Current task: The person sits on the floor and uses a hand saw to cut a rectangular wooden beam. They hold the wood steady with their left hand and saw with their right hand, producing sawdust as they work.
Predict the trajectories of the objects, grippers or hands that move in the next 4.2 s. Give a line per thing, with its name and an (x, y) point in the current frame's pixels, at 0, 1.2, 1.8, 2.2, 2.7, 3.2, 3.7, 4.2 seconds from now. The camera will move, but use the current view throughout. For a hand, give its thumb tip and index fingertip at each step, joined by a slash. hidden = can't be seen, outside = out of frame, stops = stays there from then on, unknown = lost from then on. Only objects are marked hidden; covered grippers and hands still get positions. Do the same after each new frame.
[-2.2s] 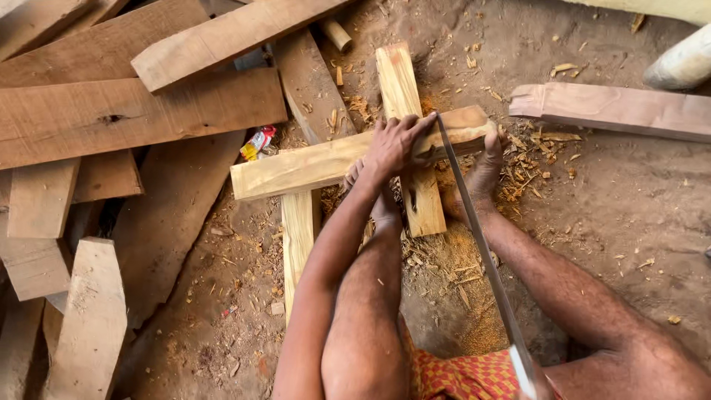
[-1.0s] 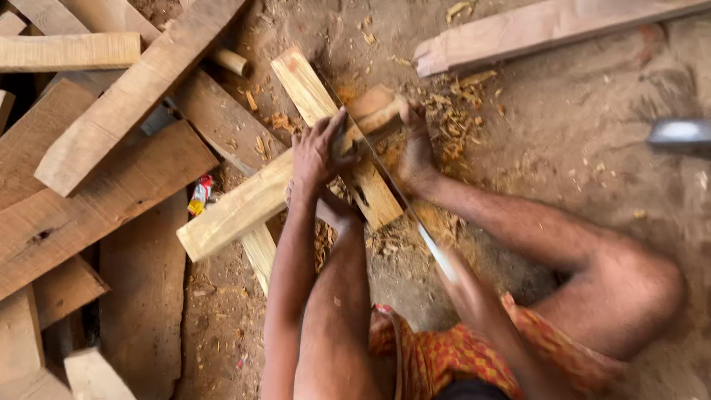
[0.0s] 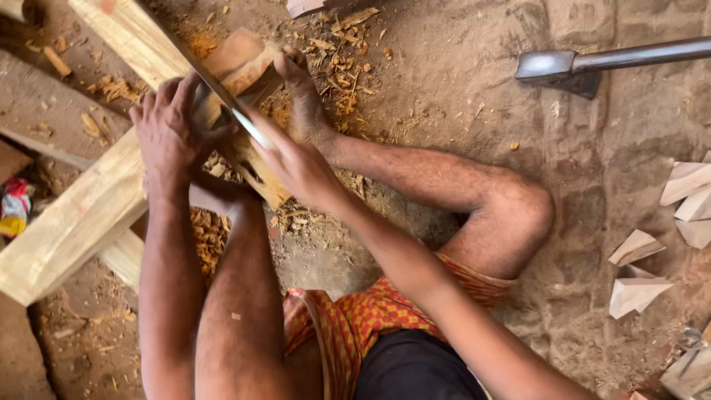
hand saw with white handle: (200, 69) (273, 141) (262, 140) (300, 181) (210, 84) (209, 78) (287, 167) (320, 203)
pale rectangular wooden beam with shaped end: (128, 172) (144, 160) (133, 160) (134, 161) (130, 167) stops
left hand: (236, 136)/(195, 68) (244, 138)/(201, 69) (238, 144)/(196, 73) (235, 146)/(192, 81) (236, 136)/(197, 79) (240, 141)/(196, 71) (238, 141)/(193, 75) (233, 149)/(193, 81)
right hand: (259, 144)/(251, 106) (331, 213)/(326, 182) (341, 242)/(336, 207) (348, 236)/(341, 205) (277, 178)/(269, 144) (278, 162)/(270, 129) (368, 270)/(363, 233) (289, 130)/(280, 93)

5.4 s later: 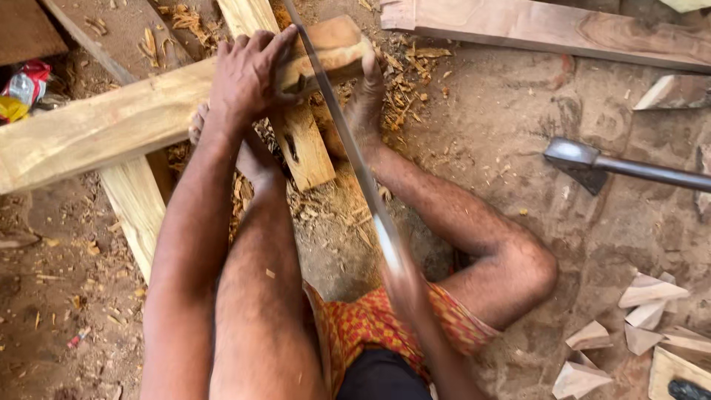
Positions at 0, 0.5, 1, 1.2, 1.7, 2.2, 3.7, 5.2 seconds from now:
hand saw with white handle: (350, 144) (303, 25) (317, 79) (309, 71) (295, 29) (333, 152) (284, 29) (331, 169)
pale rectangular wooden beam with shaped end: (172, 109) (188, 99) (196, 97) (209, 99) (188, 97) (187, 99) (175, 91) (178, 104)
left hand: (305, 108)/(292, 21) (300, 101)/(297, 30) (294, 111)/(281, 29) (294, 109)/(274, 33) (290, 112)/(277, 25) (294, 115)/(278, 31) (279, 109)/(265, 44) (290, 115)/(277, 29)
right hand: (388, 243)/(387, 212) (328, 118)/(331, 88) (340, 165)/(345, 128) (334, 165)/(338, 133) (323, 126)/(327, 89) (382, 277)/(381, 243) (296, 128)/(299, 94) (368, 282)/(371, 253)

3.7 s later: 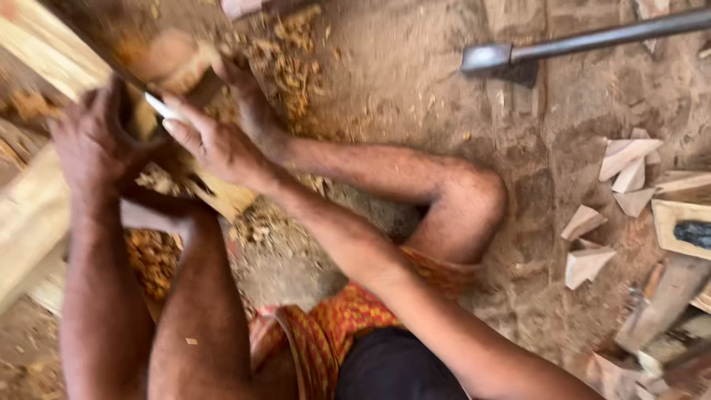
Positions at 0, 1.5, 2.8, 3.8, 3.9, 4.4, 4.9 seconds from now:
hand saw with white handle: (117, 67) (254, 178) (268, 199) (131, 71) (118, 59) (169, 103) (298, 188)
pale rectangular wooden beam with shaped end: (56, 178) (63, 190) (50, 188) (64, 184) (57, 181) (64, 184) (73, 180)
left hand: (176, 142)/(122, 85) (188, 144)/(121, 67) (177, 152)/(104, 61) (187, 139)/(88, 43) (185, 135)/(84, 40) (190, 141)/(96, 49) (193, 137)/(111, 45)
right hand: (192, 158)/(177, 123) (337, 268)/(330, 239) (352, 286)/(343, 251) (213, 155)/(202, 111) (206, 140)/(195, 101) (260, 189)/(246, 147) (388, 288)/(383, 254)

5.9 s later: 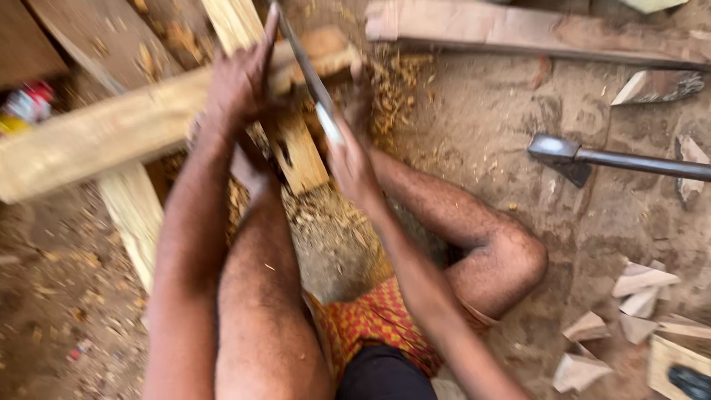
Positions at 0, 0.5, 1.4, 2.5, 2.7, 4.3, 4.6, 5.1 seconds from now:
hand saw with white handle: (302, 61) (290, 35) (333, 181) (285, 25) (352, 180) (371, 244) (369, 284) (378, 218)
left hand: (294, 104)/(268, 12) (293, 116)/(277, 40) (282, 120)/(260, 52) (292, 110)/(272, 36) (290, 116)/(270, 37) (251, 80)/(251, 35) unknown
right hand: (335, 148)/(334, 120) (327, 131)/(324, 102) (368, 277)/(371, 251) (319, 109)/(318, 82) (391, 280)/(393, 252) (406, 336)/(402, 321) (387, 359)/(394, 333) (383, 350)/(388, 315)

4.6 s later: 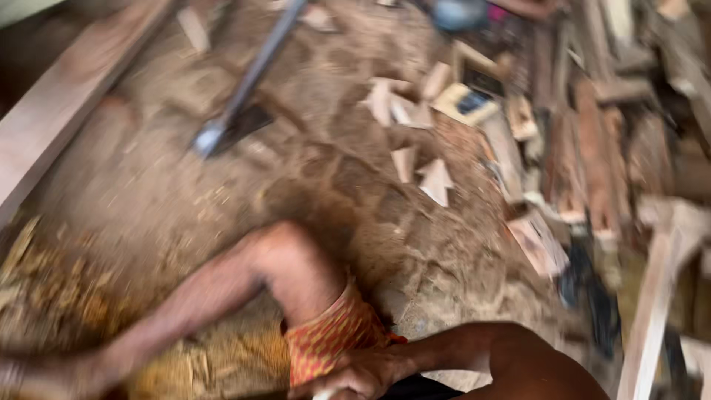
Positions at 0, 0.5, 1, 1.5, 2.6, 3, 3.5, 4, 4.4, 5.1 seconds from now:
hand saw with white handle: (250, 396) (180, 363) (112, 331) (66, 376) (33, 399) (118, 372) (43, 377) outside outside outside
right hand: (336, 395)/(310, 384) (328, 393)/(297, 376) (315, 339)/(281, 321) (252, 375)/(219, 344) (208, 379)/(185, 371) (269, 360)/(242, 347) (215, 354)/(185, 342) (79, 394)/(31, 392) (147, 371)/(113, 364) outside

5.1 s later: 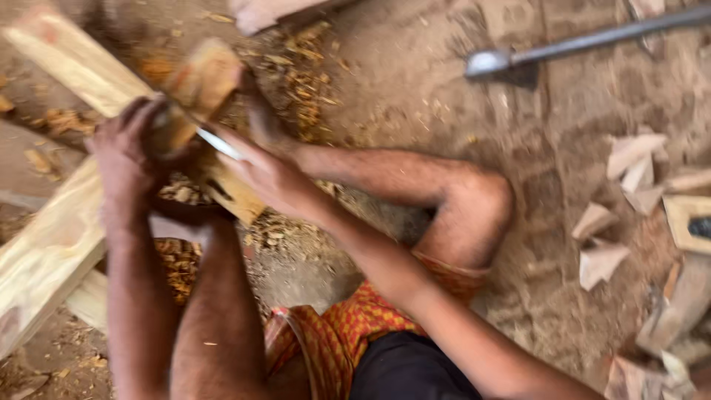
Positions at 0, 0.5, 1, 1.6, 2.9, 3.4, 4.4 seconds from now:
hand saw with white handle: (161, 94) (217, 149) (276, 197) (284, 204) (287, 209) (273, 205) (119, 64)
left hand: (201, 147)/(165, 105) (196, 156)/(157, 103) (203, 161)/(157, 104) (204, 158)/(157, 96) (201, 156)/(156, 100) (190, 159)/(137, 102) (184, 155)/(140, 109)
right hand: (241, 178)/(229, 142) (216, 55)/(216, 19) (375, 300)/(366, 264) (234, 68)/(227, 36) (373, 299)/(364, 265) (226, 61)/(226, 25) (197, 164)/(187, 123)

